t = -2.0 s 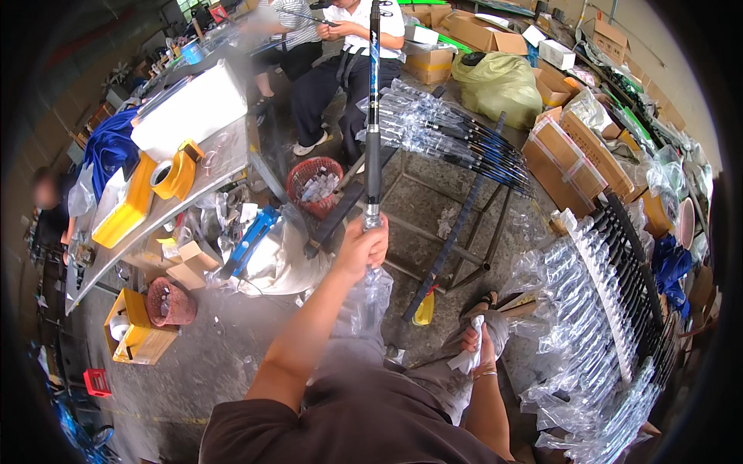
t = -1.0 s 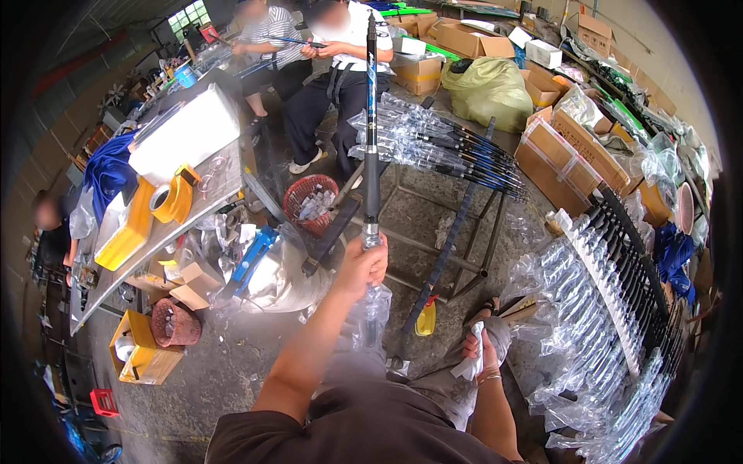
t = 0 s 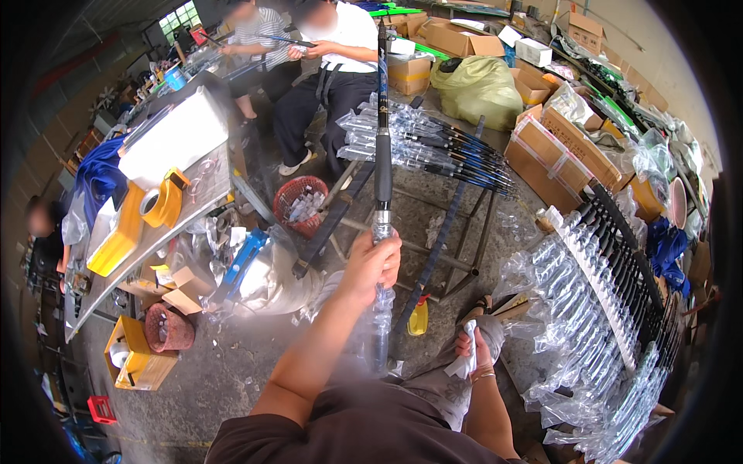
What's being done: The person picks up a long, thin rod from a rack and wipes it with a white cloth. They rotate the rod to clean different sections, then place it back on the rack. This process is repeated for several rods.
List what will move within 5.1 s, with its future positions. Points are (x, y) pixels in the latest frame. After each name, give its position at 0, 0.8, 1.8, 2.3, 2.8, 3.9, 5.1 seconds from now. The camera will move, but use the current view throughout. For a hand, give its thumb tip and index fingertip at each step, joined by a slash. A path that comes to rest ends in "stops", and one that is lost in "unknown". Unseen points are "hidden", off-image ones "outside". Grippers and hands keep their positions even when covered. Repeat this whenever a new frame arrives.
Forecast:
black and blue fishing rod with plastic-wrapped handle: (383, 186) (389, 190) (388, 184) (383, 186) (370, 192) (346, 196) (447, 187)
left hand: (398, 240)/(397, 239) (402, 245)/(399, 243) (393, 239)/(391, 237) (391, 241)/(389, 240) (388, 246)/(385, 232) (364, 231)/(374, 224) (462, 221)/(461, 213)
right hand: (478, 327)/(466, 330) (479, 326)/(466, 328) (479, 327)/(465, 327) (475, 328)/(468, 328) (476, 328)/(469, 329) (475, 327)/(466, 330) (435, 333)/(455, 313)

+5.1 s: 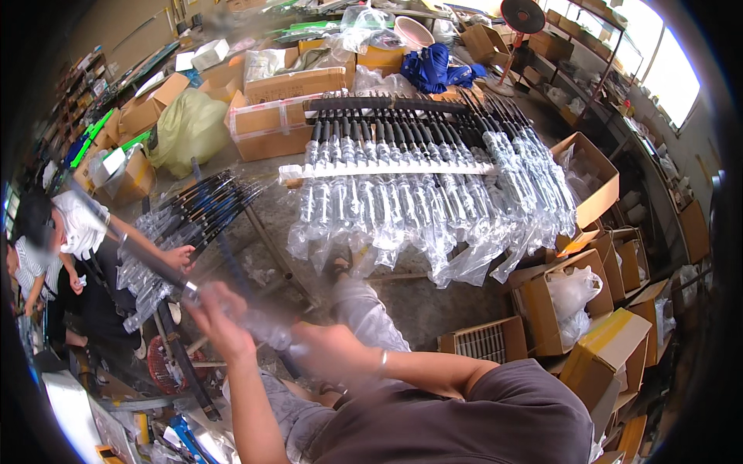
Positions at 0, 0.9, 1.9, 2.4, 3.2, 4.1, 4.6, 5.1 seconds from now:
black and blue fishing rod with plastic-wrapped handle: (176, 278) (487, 149) (491, 152) (484, 153) stops
left hand: (205, 289)/(204, 280) (229, 380)/(208, 368) (244, 378)/(225, 366) (249, 380)/(233, 368) (254, 381)/(238, 370) stops
right hand: (304, 357)/(295, 332) (496, 201)/(498, 192) (506, 184)/(509, 185) (500, 194)/(503, 189) (492, 195)/(500, 190) (494, 195)/(502, 190) (495, 193)/(503, 190) (493, 193)/(505, 184)

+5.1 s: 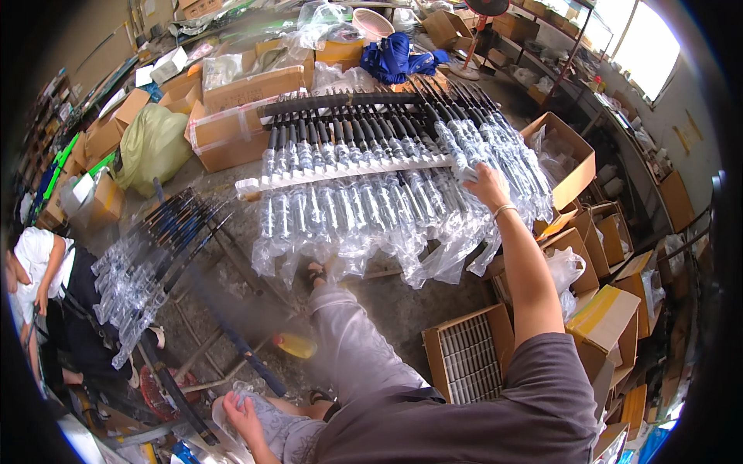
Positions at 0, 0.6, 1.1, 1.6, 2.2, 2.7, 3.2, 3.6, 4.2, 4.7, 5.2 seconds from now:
black and blue fishing rod with plastic-wrapped handle: hidden hidden (157, 279) (157, 279) (163, 280) (94, 260) (92, 365) (95, 381) (96, 367) (106, 375) (127, 377)
white cloth: hidden (347, 318) (336, 335) (344, 337) (347, 337) (335, 335) (96, 328) (79, 389) (75, 381) (76, 375) (106, 376)
left hand: (246, 401)/(230, 392) (246, 401)/(228, 393) (232, 398)/(214, 391) (164, 306)/(155, 297) (155, 301)/(150, 293) (108, 309)/(97, 304) (145, 403)/(114, 401) (149, 420)/(127, 421) (157, 413)/(134, 413) (167, 417)/(144, 413) (171, 413)/(152, 404)
right hand: (464, 184)/(476, 173) (329, 301)/(328, 307) (327, 304)/(321, 326) (339, 304)/(328, 324) (346, 304)/(329, 323) (322, 316)/(313, 318) (101, 337)/(94, 323) (98, 389)/(70, 392) (99, 386)/(73, 393) (100, 373)/(72, 389) (118, 363)/(94, 384)

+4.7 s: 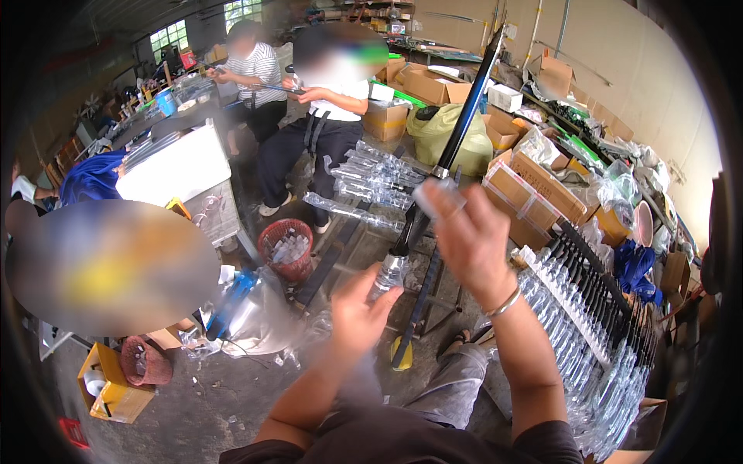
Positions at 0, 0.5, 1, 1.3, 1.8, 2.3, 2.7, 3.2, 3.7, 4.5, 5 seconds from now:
black and blue fishing rod with plastic-wrapped handle: (418, 220) (428, 243) (418, 233) (426, 230) (414, 241) (413, 245) (424, 255) (423, 252) (408, 242) (415, 247) (416, 242)
white cloth: (435, 196) (439, 228) (429, 217) (424, 248) (429, 222) (438, 207) (454, 227) (438, 251) (430, 263) (426, 226) (422, 235)
left hand: (400, 287)/(390, 264) (415, 291)/(407, 270) (401, 299)/(398, 281) (398, 301)/(403, 289) (381, 294)/(404, 304) (373, 293)/(398, 322) (387, 298)/(415, 323) (380, 296)/(411, 322) (375, 286)/(398, 307) (389, 288)/(394, 302) (395, 297)/(389, 285)
right hand: (443, 221)/(427, 193) (452, 237)/(431, 216) (439, 238)/(424, 215) (434, 259)/(416, 240) (433, 243)/(421, 221) (436, 232)/(429, 206) (451, 238)/(446, 215) (436, 261)/(429, 244) (430, 220)/(413, 214) (429, 257)/(416, 233) (426, 262)/(419, 241)

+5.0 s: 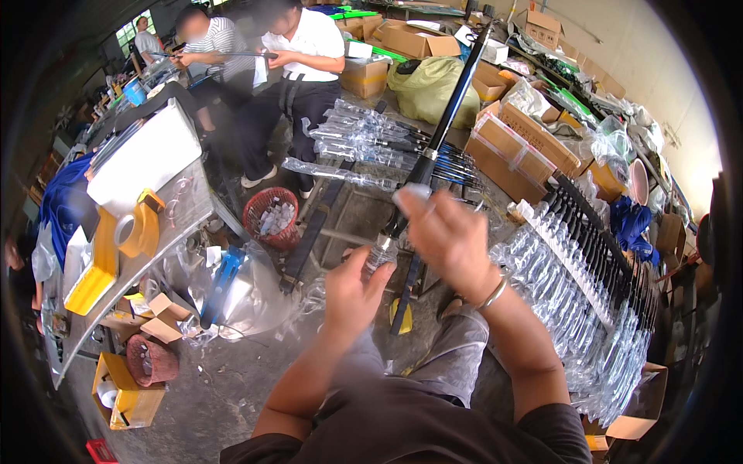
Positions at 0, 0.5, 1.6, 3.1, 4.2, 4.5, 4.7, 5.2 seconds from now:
black and blue fishing rod with plastic-wrapped handle: (405, 203) (409, 203) (409, 205) (413, 220) (426, 221) (424, 229) (425, 224) (418, 223)
white cloth: (412, 195) (406, 225) (418, 230) (440, 199) (418, 243) (446, 199) (397, 269) (443, 199)
left hand: (387, 266)/(379, 253) (382, 262)/(395, 272) (370, 263)/(403, 288) (388, 274)/(394, 289) (407, 284)/(391, 273) (404, 284)/(389, 277) (403, 280)/(389, 274) (386, 272)/(373, 263)
right hand: (419, 225)/(408, 202) (417, 240)/(405, 221) (428, 233)/(426, 216) (443, 228)/(430, 200) (429, 261)/(414, 233) (450, 227)/(442, 197) (418, 278)/(405, 253) (443, 232)/(437, 201)

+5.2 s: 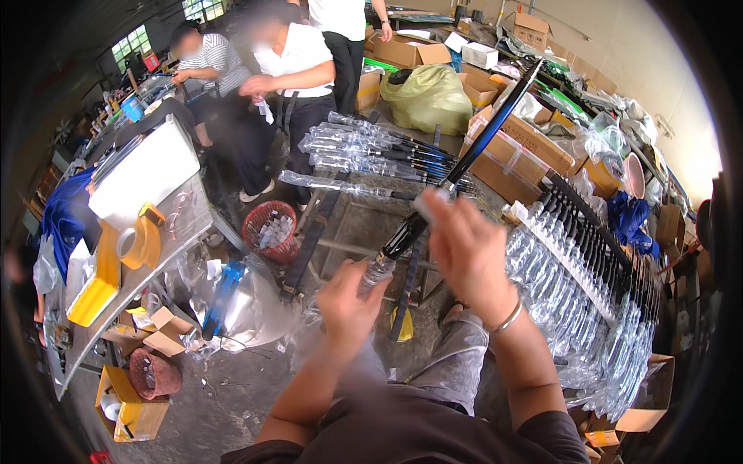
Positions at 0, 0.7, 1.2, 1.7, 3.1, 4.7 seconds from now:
white cloth: (431, 202) (435, 199) (430, 214) (406, 258) (424, 224) (414, 253)
left hand: (382, 277)/(368, 268) (388, 281)/(372, 275) (401, 287)/(384, 281) (403, 287)/(391, 280) (396, 283)/(388, 285) (375, 268)/(393, 303)
right hand: (434, 233)/(425, 204) (438, 230)/(427, 204) (435, 239)/(422, 215) (420, 271)/(405, 246) (433, 249)/(423, 225) (428, 260)/(419, 235)

